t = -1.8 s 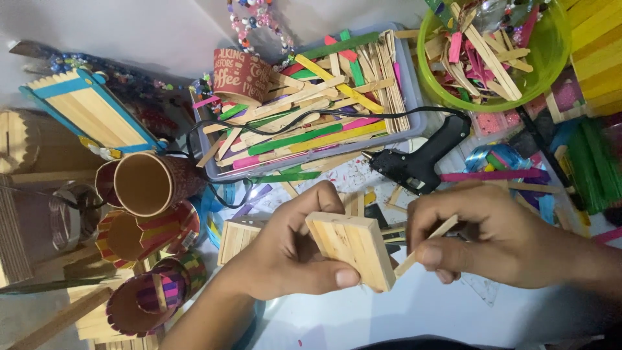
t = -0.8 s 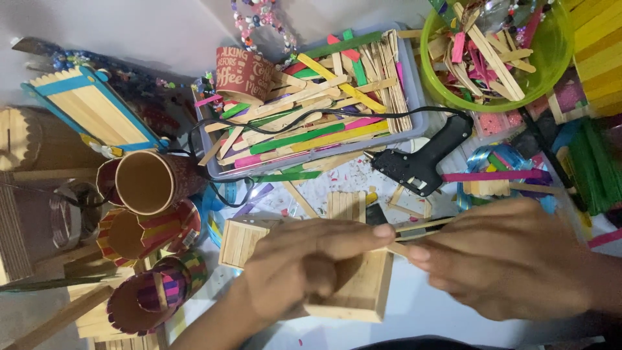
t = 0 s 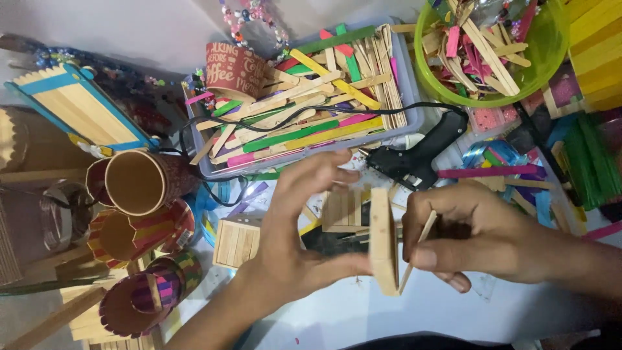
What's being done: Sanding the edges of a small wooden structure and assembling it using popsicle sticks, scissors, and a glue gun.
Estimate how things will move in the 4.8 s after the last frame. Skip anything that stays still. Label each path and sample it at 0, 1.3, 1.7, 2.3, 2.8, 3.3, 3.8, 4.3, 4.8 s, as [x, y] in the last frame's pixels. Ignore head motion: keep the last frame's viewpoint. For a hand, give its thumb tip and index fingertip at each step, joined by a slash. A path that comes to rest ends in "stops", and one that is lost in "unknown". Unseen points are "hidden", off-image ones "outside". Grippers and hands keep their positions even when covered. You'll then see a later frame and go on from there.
small square popsicle-stick tray: [383, 241] [372, 215] [378, 223] [360, 208] [347, 200] [336, 207] [335, 218] [338, 220] [347, 240]
plain popsicle stick: [418, 251] [423, 245] [443, 220] [439, 241] hidden hidden hidden [404, 257] [404, 257]
green-backed black sandpaper sheet: [335, 241] [335, 241] [335, 241] [335, 241] [335, 241] [335, 241] [353, 257] [443, 102] hidden
left hand: [377, 271]/[330, 171] [391, 236]/[367, 178] [399, 262]/[371, 185] [363, 242]/[371, 207] [340, 247]/[351, 218] [318, 227]/[344, 199] [333, 219]/[330, 192] [338, 211]/[330, 192] [334, 306]/[342, 203]
right hand: [411, 256]/[417, 262] [405, 251]/[422, 231] [431, 237]/[417, 209] [435, 254]/[423, 231] [408, 220]/[371, 212] [372, 230]/[370, 211] [374, 233]/[371, 210] [497, 213]/[486, 176] [404, 264]/[384, 248]

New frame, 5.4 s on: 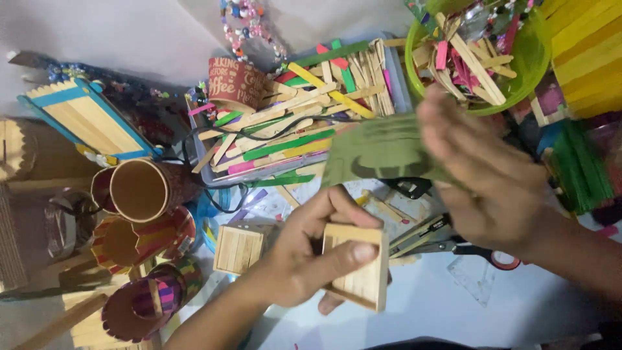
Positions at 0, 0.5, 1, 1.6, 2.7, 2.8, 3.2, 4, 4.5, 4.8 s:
small square popsicle-stick tray: [356, 266] [356, 275] [365, 288] [365, 306] [353, 314] [359, 317] [345, 286] [362, 263] [361, 250] [370, 249]
green-backed black sandpaper sheet: [384, 151] [348, 196] [340, 206] [351, 236] [359, 234] [345, 248] hidden [386, 161] [399, 185] hidden
left hand: [368, 248]/[369, 232] [369, 261]/[375, 243] [359, 253]/[354, 236] [377, 262]/[370, 273] [328, 263]/[311, 266] [329, 272]/[309, 276] [360, 271]/[360, 250] [374, 250]/[368, 231] [367, 245]/[370, 220] [379, 248]/[368, 231]
right hand: [452, 167]/[443, 136] [420, 252]/[393, 222] [407, 242]/[385, 226] [414, 274]/[386, 260] [381, 257]/[374, 252] [396, 291]/[374, 290] [449, 204]/[423, 151] [470, 205]/[433, 141] [452, 181]/[435, 145] [393, 242]/[387, 216]

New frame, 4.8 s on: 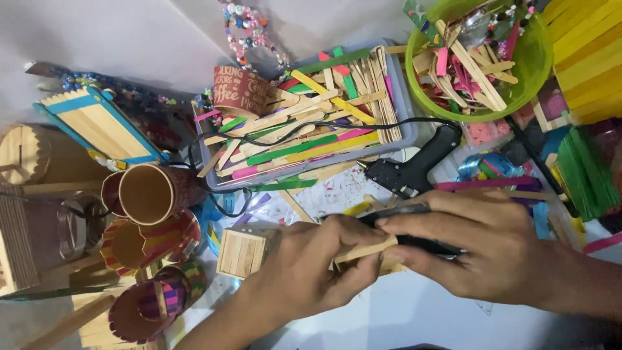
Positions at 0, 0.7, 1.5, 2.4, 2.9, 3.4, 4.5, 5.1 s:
small square popsicle-stick tray: [369, 253] [367, 243] [395, 261] [386, 271] [381, 277] hidden [380, 273] hidden
green-backed black sandpaper sheet: [410, 227] [399, 202] [388, 205] [359, 257] [363, 204] [345, 273] [440, 123] [339, 275]
left hand: [378, 252]/[367, 234] [368, 240]/[360, 234] [398, 308]/[395, 230] [378, 291]/[377, 224] [380, 306]/[366, 260] [368, 319]/[354, 281] [390, 324]/[391, 212] [386, 310]/[378, 257]
right hand: [393, 246]/[386, 220] [420, 205]/[424, 199] [412, 238]/[407, 219] [419, 304]/[382, 288] [417, 275]/[392, 249] [420, 289]/[404, 259] [501, 201]/[485, 142] [420, 324]/[385, 313]

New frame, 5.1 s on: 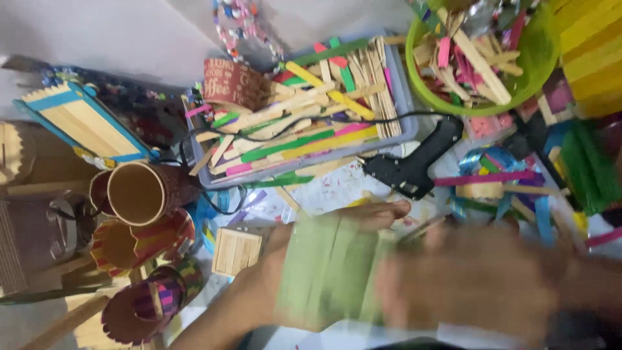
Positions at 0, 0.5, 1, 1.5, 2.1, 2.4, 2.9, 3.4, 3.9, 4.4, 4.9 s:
small square popsicle-stick tray: hidden hidden [379, 270] [372, 254] [378, 281] [371, 265] [395, 306] [386, 275] [378, 252] [405, 262] [395, 244]
green-backed black sandpaper sheet: [338, 272] [354, 241] [354, 191] [378, 192] [359, 217] [428, 124] [462, 131] [344, 248] [478, 135] [460, 250] hidden
left hand: [388, 309]/[379, 254] [366, 305]/[357, 267] [383, 320]/[385, 247] [366, 306]/[393, 227] [375, 303]/[375, 264] [376, 321]/[385, 215] [375, 341]/[415, 276] [394, 306]/[390, 278] [386, 310]/[390, 200] [377, 263]/[399, 233] [375, 257]/[374, 240]
right hand: [422, 323]/[386, 312] [403, 288]/[392, 268] [442, 260]/[407, 230] [440, 225]/[438, 195] [420, 288]/[390, 264] [483, 155]/[460, 116] [548, 167]/[517, 130] [435, 315]/[383, 293] [495, 144]/[475, 116] [409, 263]/[414, 217] [423, 252]/[412, 222]

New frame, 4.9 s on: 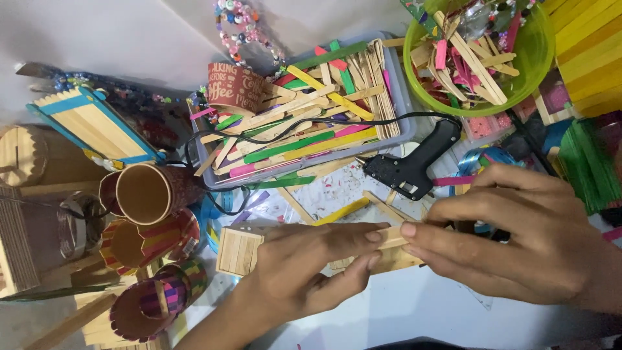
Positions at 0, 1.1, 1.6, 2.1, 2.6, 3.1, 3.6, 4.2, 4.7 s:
small square popsicle-stick tray: [392, 248] [386, 233] [392, 240] [385, 233] [386, 234] [379, 254] [369, 251] [391, 237] [416, 232]
green-backed black sandpaper sheet: hidden [445, 263] [453, 273] [449, 271] [511, 167] [399, 211] [370, 214] [408, 168] [393, 198]
left hand: [372, 260]/[370, 243] [325, 225]/[316, 233] [373, 242]/[385, 211] [406, 279]/[402, 218] [384, 257]/[409, 230] [383, 262]/[386, 256] [395, 263]/[362, 152] [382, 262]/[382, 203] [376, 231]/[392, 184]
right hand: [419, 256]/[407, 226] [412, 245]/[411, 231] [418, 262]/[412, 227] [414, 256]/[415, 238] [502, 239]/[500, 214] [441, 278]/[404, 253] [416, 261]/[395, 245] [389, 255]/[399, 221] [418, 219]/[410, 204]

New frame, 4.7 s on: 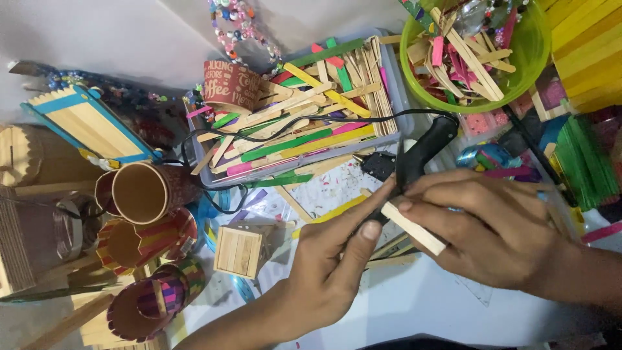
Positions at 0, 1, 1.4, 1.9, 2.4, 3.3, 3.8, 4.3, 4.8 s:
small square popsicle-stick tray: [414, 228] [413, 226] [396, 209] [408, 203] [408, 205] [405, 222] [401, 204] [400, 209] [512, 163]
green-backed black sandpaper sheet: [391, 194] [400, 188] [404, 186] [403, 201] [402, 203] [403, 217] [399, 196] [403, 201] [394, 186]
left hand: [374, 228]/[390, 180] [374, 237]/[389, 187] [369, 228]/[393, 207] [370, 230]/[404, 219] [366, 236]/[403, 212] [364, 236]/[394, 200] [363, 229]/[398, 212] [362, 231]/[399, 209] [342, 211]/[371, 178]
right hand: [415, 215]/[407, 201] [422, 231]/[403, 208] [404, 224]/[398, 217] [414, 226]/[411, 212] [411, 232]/[418, 224] [413, 229]/[418, 215] [406, 222]/[404, 215] [404, 223]/[406, 202] [472, 194]/[496, 125]

